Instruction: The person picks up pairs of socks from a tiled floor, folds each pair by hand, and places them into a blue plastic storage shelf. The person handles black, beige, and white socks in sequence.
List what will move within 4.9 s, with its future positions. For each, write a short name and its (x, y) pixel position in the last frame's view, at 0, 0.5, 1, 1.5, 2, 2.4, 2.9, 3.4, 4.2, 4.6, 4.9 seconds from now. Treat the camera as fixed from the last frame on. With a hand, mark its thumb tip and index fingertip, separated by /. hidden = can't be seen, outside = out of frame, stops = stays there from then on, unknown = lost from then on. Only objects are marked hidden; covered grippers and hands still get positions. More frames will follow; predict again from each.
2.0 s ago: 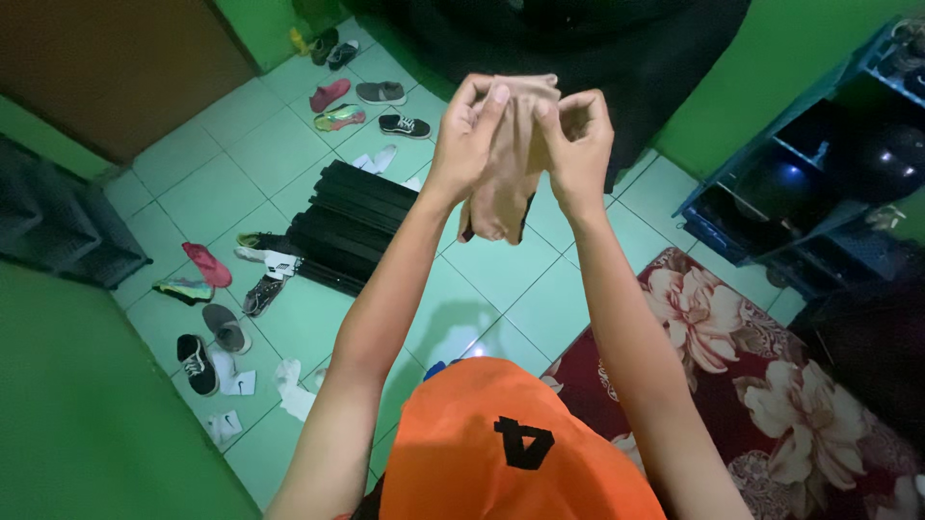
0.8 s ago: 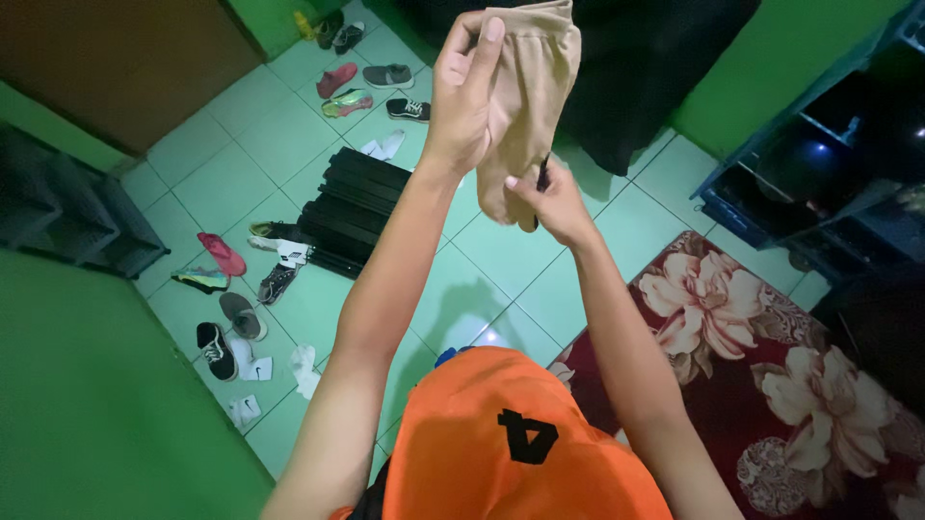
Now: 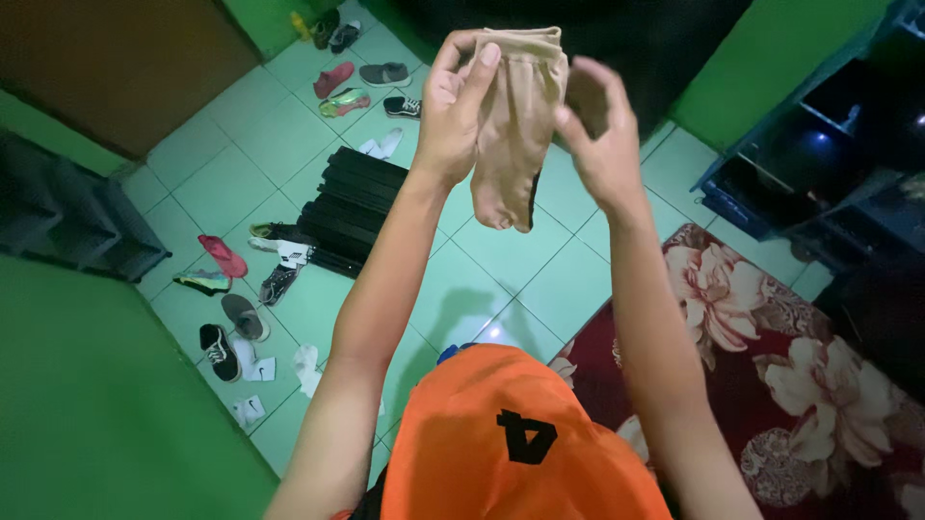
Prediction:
pair of beige socks: (515, 127) (515, 134) (516, 135) (486, 140) (493, 169) (512, 189) (508, 186) (506, 181) (523, 193) (526, 201) (546, 219)
left hand: (488, 53)/(498, 45) (504, 67)/(502, 54) (513, 64)/(516, 64) (431, 54)/(438, 49) (412, 113)/(399, 89) (429, 155)/(422, 154) (417, 149)/(408, 151) (405, 154)/(402, 157) (436, 211)/(438, 208) (450, 236)/(450, 219) (492, 227)/(490, 194)
right hand: (556, 116)/(574, 67) (549, 65)/(556, 67) (531, 96)/(553, 70) (510, 194)/(506, 166) (558, 202)/(559, 195) (573, 205)/(584, 200) (597, 179)/(593, 176) (593, 186)/(604, 144) (597, 164)/(628, 102) (589, 160)/(613, 96) (561, 196)/(549, 139)

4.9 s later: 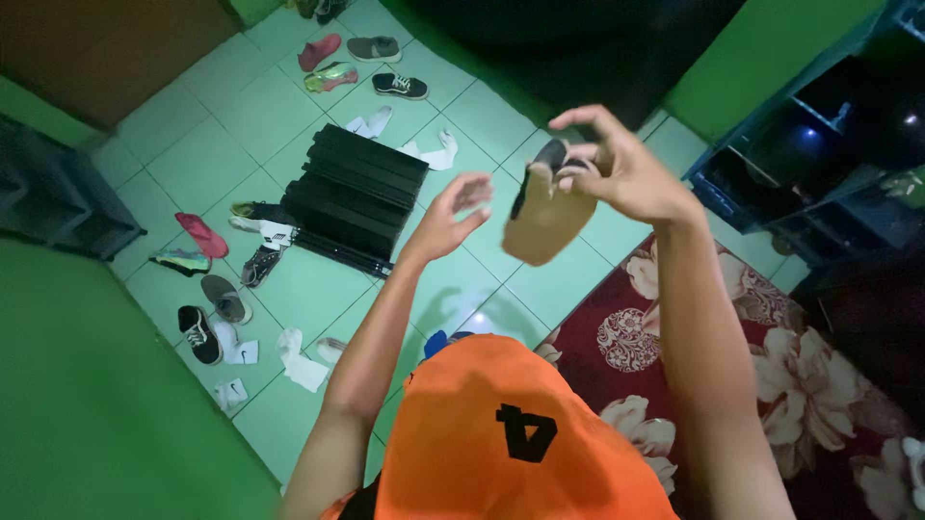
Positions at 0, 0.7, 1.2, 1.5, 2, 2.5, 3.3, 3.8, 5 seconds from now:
pair of beige socks: (549, 209) (536, 219) (528, 215) (518, 210) (519, 205) (517, 191) (533, 172) (505, 195) (515, 190)
left hand: (489, 214)/(487, 180) (517, 200)/(525, 184) (513, 192)/(518, 179) (511, 187)/(505, 158) (505, 167)/(503, 148) (514, 142)/(509, 128) (509, 193)/(518, 197) (498, 180)/(504, 176) (510, 181)/(511, 163)
right hand: (566, 187)/(555, 126) (557, 191)/(542, 140) (552, 191)/(538, 138) (546, 168)/(553, 155) (548, 151)/(553, 143) (531, 181)/(525, 151) (595, 90)/(556, 99) (530, 188)/(517, 184) (556, 166)/(574, 139)

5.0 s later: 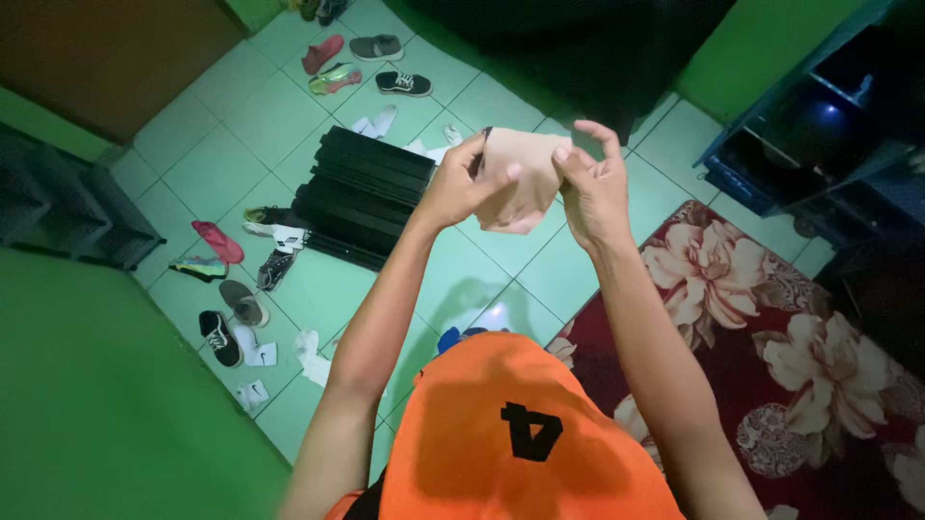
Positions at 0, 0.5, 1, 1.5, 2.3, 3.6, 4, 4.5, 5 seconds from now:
pair of beige socks: (520, 179) (527, 183) (533, 181) (538, 172) (577, 171) (663, 163) (697, 141) (759, 139) (823, 130)
left hand: (514, 170)/(515, 152) (516, 157)/(521, 148) (517, 148)/(518, 141) (478, 173)/(481, 144) (541, 188)/(539, 176) (673, 197)/(664, 179) (668, 135)/(673, 146) (748, 129)/(746, 131) (817, 121)/(815, 122)
right hand: (561, 153)/(580, 126) (539, 175)/(537, 154) (544, 172)/(550, 150) (569, 181)/(568, 154) (699, 130)/(604, 121) (742, 141)/(706, 122) (807, 117)/(755, 84) (855, 97)/(818, 88) outside/(900, 68)

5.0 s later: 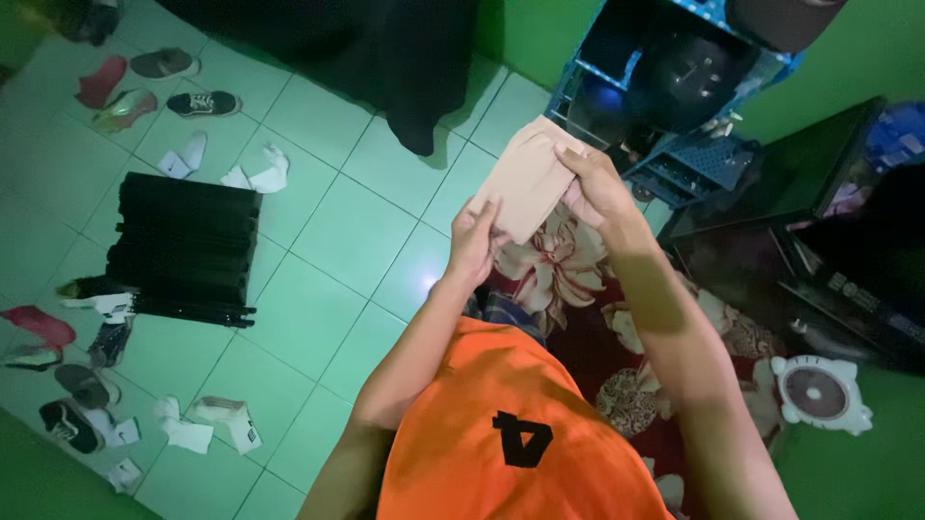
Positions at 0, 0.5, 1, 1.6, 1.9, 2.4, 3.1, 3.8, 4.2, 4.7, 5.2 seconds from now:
pair of beige socks: (529, 179) (555, 142) (584, 79) outside outside outside outside stops
left hand: (494, 198)/(500, 191) (508, 140)/(529, 145) (572, 84)/(570, 82) outside outside (585, 1)/outside (592, 17)/outside (558, 18)/outside (566, 64)/(538, 24) (494, 202)/(440, 200) (448, 473)/outside
right hand: (559, 145)/(542, 136) (581, 108)/(577, 109) (612, 42)/(609, 35) outside outside outside outside (592, 21)/(608, 1) (585, 40)/outside (499, 161)/(471, 113) (433, 429)/(385, 398)

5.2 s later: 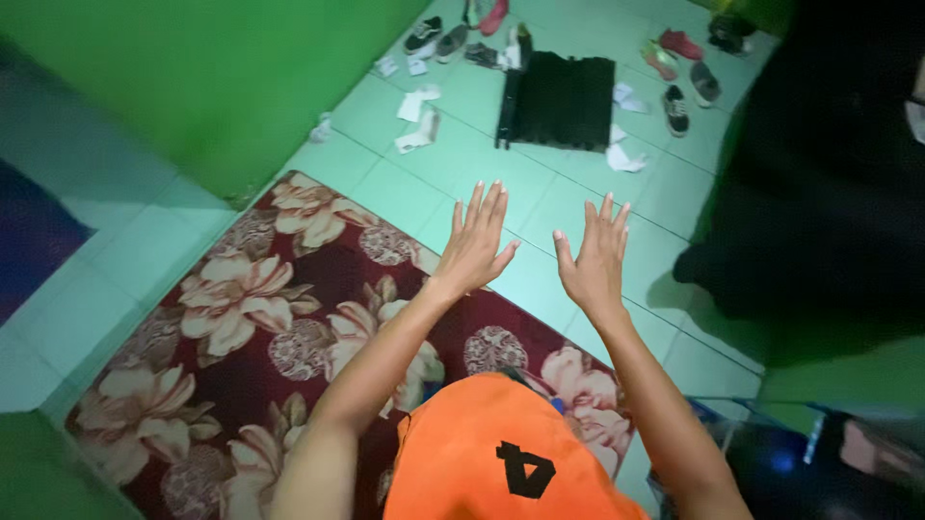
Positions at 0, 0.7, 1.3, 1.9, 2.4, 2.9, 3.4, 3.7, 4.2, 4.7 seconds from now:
left hand: (516, 245)/(501, 190) (375, 210)/(345, 164) (403, 130)/(373, 83) (430, 104)/(401, 55) (423, 76)/(404, 28) (359, 35)/outside outside outside outside outside
right hand: (557, 236)/(591, 201) (433, 188)/(451, 152) (448, 122)/(465, 83) (465, 88)/(479, 49) (447, 63)/(468, 30) (387, 30)/(412, 3) outside outside outside outside

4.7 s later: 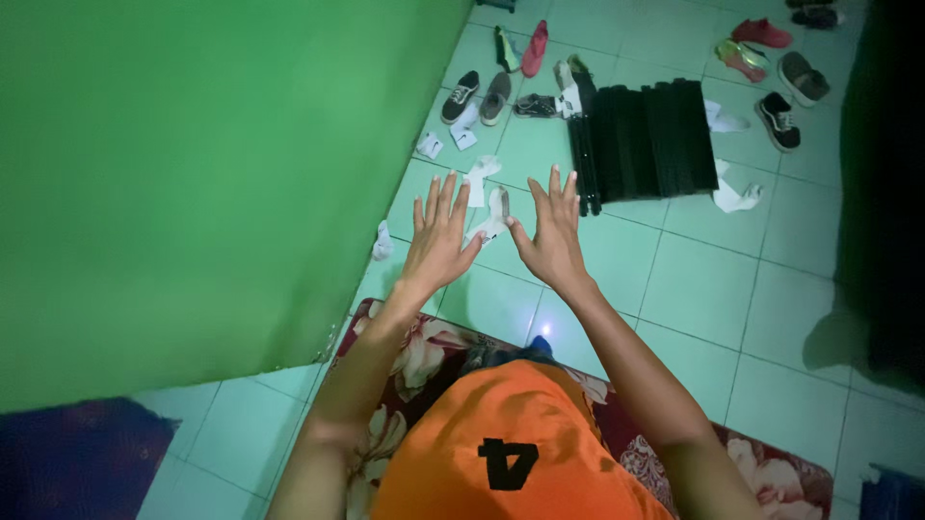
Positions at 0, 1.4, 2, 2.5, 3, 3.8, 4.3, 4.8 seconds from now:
left hand: (481, 235)/(461, 181) (571, 261)/(603, 212) (611, 469)/(675, 455) (580, 513)/(648, 515) (545, 381)/(599, 360) (468, 234)/(490, 184) (424, 198)/(431, 145) (377, 123)/(377, 71)
right hand: (509, 223)/(532, 180) (599, 283)/(650, 277) (626, 509)/outside outside (565, 415)/(621, 440) (499, 254)/(542, 238) (458, 197)/(494, 170) (424, 139)/(456, 112)

